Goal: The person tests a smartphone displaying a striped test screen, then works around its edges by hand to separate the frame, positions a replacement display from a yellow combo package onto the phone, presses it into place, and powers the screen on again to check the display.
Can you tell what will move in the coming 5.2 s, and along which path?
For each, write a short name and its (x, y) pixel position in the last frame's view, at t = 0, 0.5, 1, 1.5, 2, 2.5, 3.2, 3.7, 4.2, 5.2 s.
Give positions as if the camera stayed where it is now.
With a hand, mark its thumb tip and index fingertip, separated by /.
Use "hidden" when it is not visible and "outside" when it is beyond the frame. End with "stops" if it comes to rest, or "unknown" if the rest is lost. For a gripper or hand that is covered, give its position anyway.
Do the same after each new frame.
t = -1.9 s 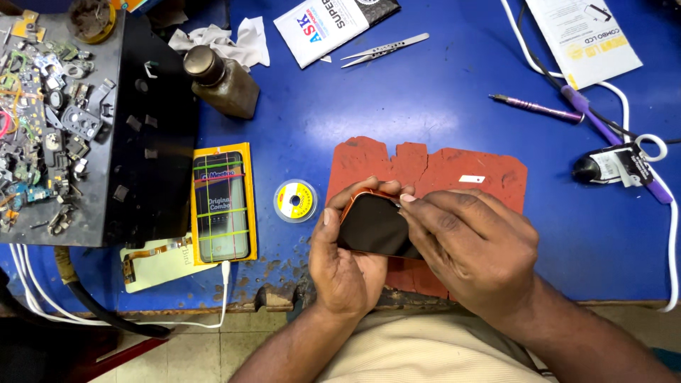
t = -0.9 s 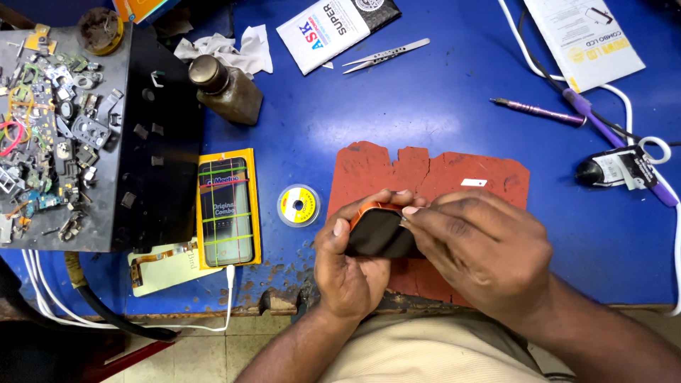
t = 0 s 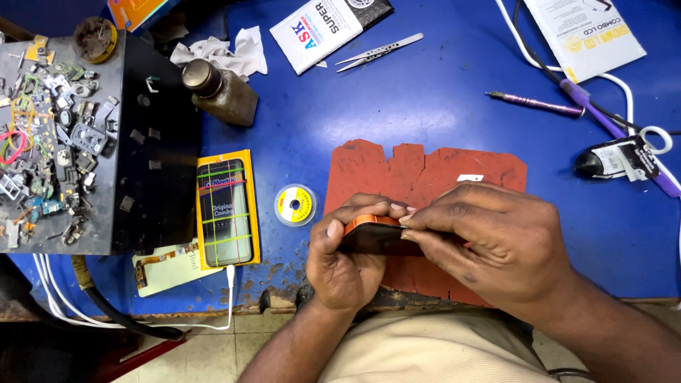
orange-framed smartphone: (389, 236) (390, 238) (391, 230) (384, 234) (372, 237) (370, 237) (373, 231) (377, 234) stops
small thin metal pry blade: (404, 228) (405, 232) (401, 215) (392, 222) (384, 236) (381, 236) (386, 224) (391, 227) (390, 225) (396, 225)
left hand: (332, 226)/(382, 211) (332, 228)/(376, 217) (329, 217)/(371, 203) (321, 217)/(357, 210) (318, 218)/(347, 225) (317, 220)/(346, 226) (324, 219)/(354, 200) (330, 225)/(369, 200) (327, 225)/(367, 198) (339, 228)/(374, 202)
right hand: (411, 235)/(416, 219) (416, 242)/(415, 223) (433, 224)/(408, 206) (417, 231)/(399, 213) (401, 246)/(387, 228) (401, 249)/(389, 229) (399, 237)/(394, 216) (404, 230)/(400, 217) (402, 225)/(397, 214) (409, 226)/(403, 214)

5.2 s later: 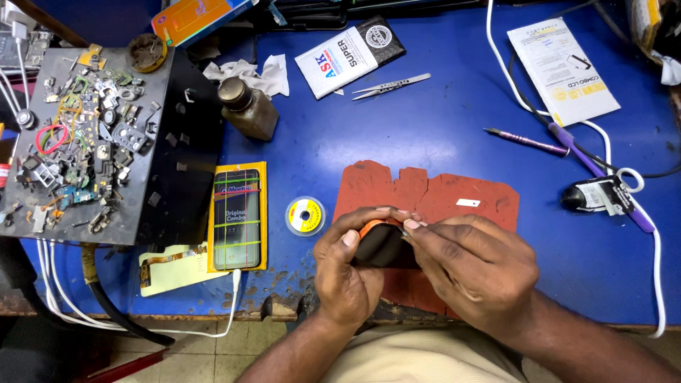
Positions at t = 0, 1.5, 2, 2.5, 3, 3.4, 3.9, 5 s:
small thin metal pry blade: (405, 234) (411, 250) (409, 246) (403, 245) (401, 232) (400, 233) (396, 235) (407, 243)
left hand: (352, 235)/(385, 214) (351, 245)/(390, 237) (348, 239)/(381, 233) (343, 235)/(373, 233) (349, 228)/(378, 212) (350, 232)/(378, 214) (350, 233)/(378, 217) (352, 240)/(386, 230)
right hand: (416, 236)/(414, 223) (427, 259)/(419, 241) (422, 259)/(418, 244) (415, 258)/(411, 245) (409, 233)/(411, 220) (413, 232)/(413, 222) (407, 232)/(408, 222) (417, 251)/(415, 236)

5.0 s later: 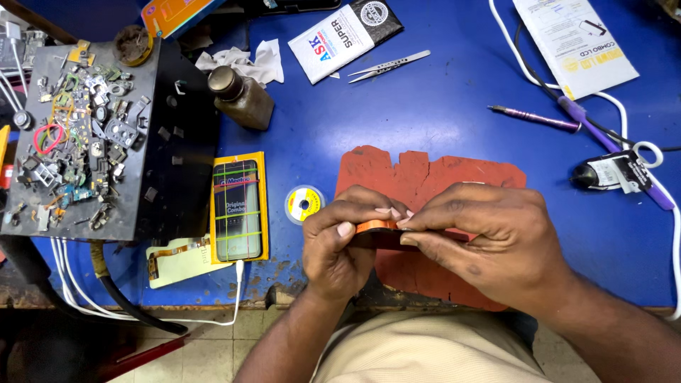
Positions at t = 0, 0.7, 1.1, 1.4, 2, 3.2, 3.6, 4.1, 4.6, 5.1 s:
orange-framed smartphone: (385, 234) (381, 236) (379, 238) (380, 232) (389, 233) (390, 237) (389, 240) (386, 240) (380, 234) (373, 227)
small thin metal pry blade: (402, 231) (396, 243) (393, 244) (397, 231) (412, 227) (410, 234) (410, 242) (405, 241) (394, 228) (388, 223)
left hand: (346, 229)/(381, 218) (340, 231)/(375, 227) (338, 232)/(371, 231) (343, 225)/(377, 213) (356, 227)/(389, 207) (351, 235)/(388, 219) (348, 239)/(385, 228) (345, 237)/(383, 228) (339, 225)/(359, 215) (341, 219)/(353, 214)
right hand: (413, 239)/(410, 223) (409, 253)/(403, 234) (406, 254)/(400, 237) (405, 232)/(405, 220) (420, 227)/(423, 219) (421, 242)/(416, 224) (422, 252)/(413, 236) (420, 252)/(407, 236) (407, 238)/(399, 222) (396, 235)/(396, 215)

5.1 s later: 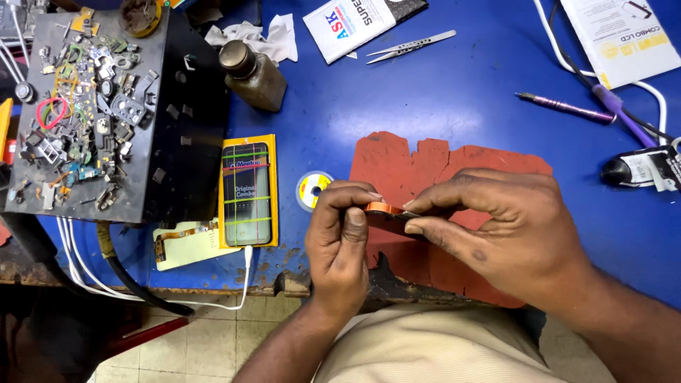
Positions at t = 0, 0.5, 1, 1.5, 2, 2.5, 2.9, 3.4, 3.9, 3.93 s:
orange-framed smartphone: (393, 218) (389, 218) (388, 215) (388, 215) (403, 219) (414, 208) (418, 223) (412, 226) (365, 219) (362, 218)
small thin metal pry blade: (410, 215) (402, 221) (398, 214) (395, 213) (402, 203) (420, 179) (431, 172) (441, 181) (472, 178) (475, 167)
left hand: (359, 208)/(372, 203) (357, 206)/(369, 204) (353, 201)/(365, 199) (353, 202)/(365, 197) (359, 198)/(369, 188) (384, 200)/(364, 158) (394, 206)/(381, 175) (402, 212)/(401, 163) (354, 200)/(357, 154) (355, 200)/(357, 153)
right hand: (417, 228)/(418, 206) (412, 236)/(415, 219) (413, 227)/(405, 214) (414, 221)/(404, 214) (424, 208)/(411, 196) (437, 184)/(430, 174) (436, 184)/(431, 169) (444, 189)/(450, 184) (468, 176)/(472, 175) (471, 163)/(474, 159)

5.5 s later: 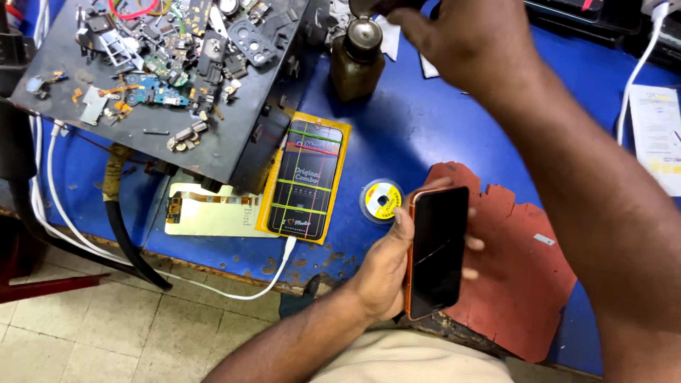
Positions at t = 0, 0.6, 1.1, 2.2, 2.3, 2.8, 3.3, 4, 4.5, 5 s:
orange-framed smartphone: (437, 252) (435, 230) (433, 218) (435, 217) (440, 218) (439, 211) (437, 213) (434, 213) (429, 216) (432, 222)
small thin metal pry blade: hidden (369, 34) (362, 39) (364, 37) (363, 37) (363, 36) (363, 37) (360, 40) (360, 35) (398, 37)
left hand: (397, 209)/(454, 194) (409, 205)/(459, 202) (402, 207)/(448, 190) (412, 243)/(447, 185) (413, 243)/(448, 184) (398, 235)/(449, 186) (394, 237)/(446, 185) (389, 221)/(440, 170) (396, 212)/(429, 172) (388, 203)/(450, 188)
right hand: (396, 18)/(402, 0) (389, 35)/(384, 30) (390, 47)/(382, 47) (390, 42)/(379, 43) (387, 43)/(377, 41) (390, 44)/(382, 42) (389, 42)/(384, 45) (396, 43)/(387, 48) (387, 40)/(375, 37) (416, 46)/(412, 37)

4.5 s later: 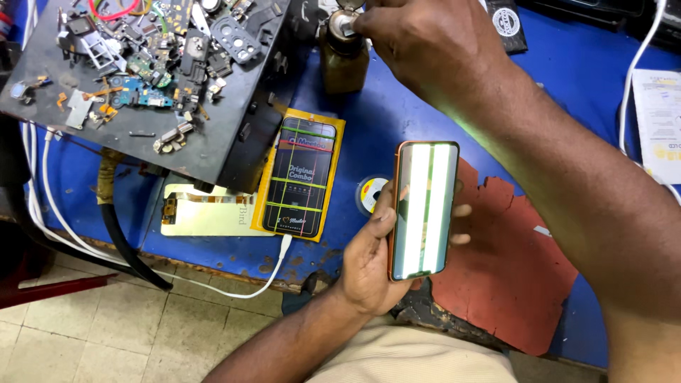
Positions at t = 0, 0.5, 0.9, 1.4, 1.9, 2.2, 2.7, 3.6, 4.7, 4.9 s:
orange-framed smartphone: (424, 211) (428, 217) (431, 221) (428, 222) (428, 225) (427, 225) (428, 222) (423, 217) (432, 212) (432, 212)
small thin metal pry blade: (348, 28) (386, 29) (443, 153) (428, 153) (430, 155) (441, 155) (457, 150) (348, 34) (454, 156) (454, 155)
left hand: (389, 208)/(424, 166) (382, 199)/(445, 182) (388, 202)/(450, 194) (386, 197)/(450, 196) (386, 201)/(446, 206) (387, 198)/(446, 200) (389, 197)/(443, 188) (385, 193)/(439, 179) (383, 209)/(418, 186) (387, 204)/(427, 186)
right hand: (377, 32)/(364, 29) (404, 36)/(400, 27) (454, 163)/(442, 139) (439, 169)/(435, 151) (439, 172)/(433, 153) (447, 174)/(447, 156) (472, 163)/(470, 145) (379, 47)/(368, 42) (465, 167)/(469, 152) (465, 165)/(471, 151)

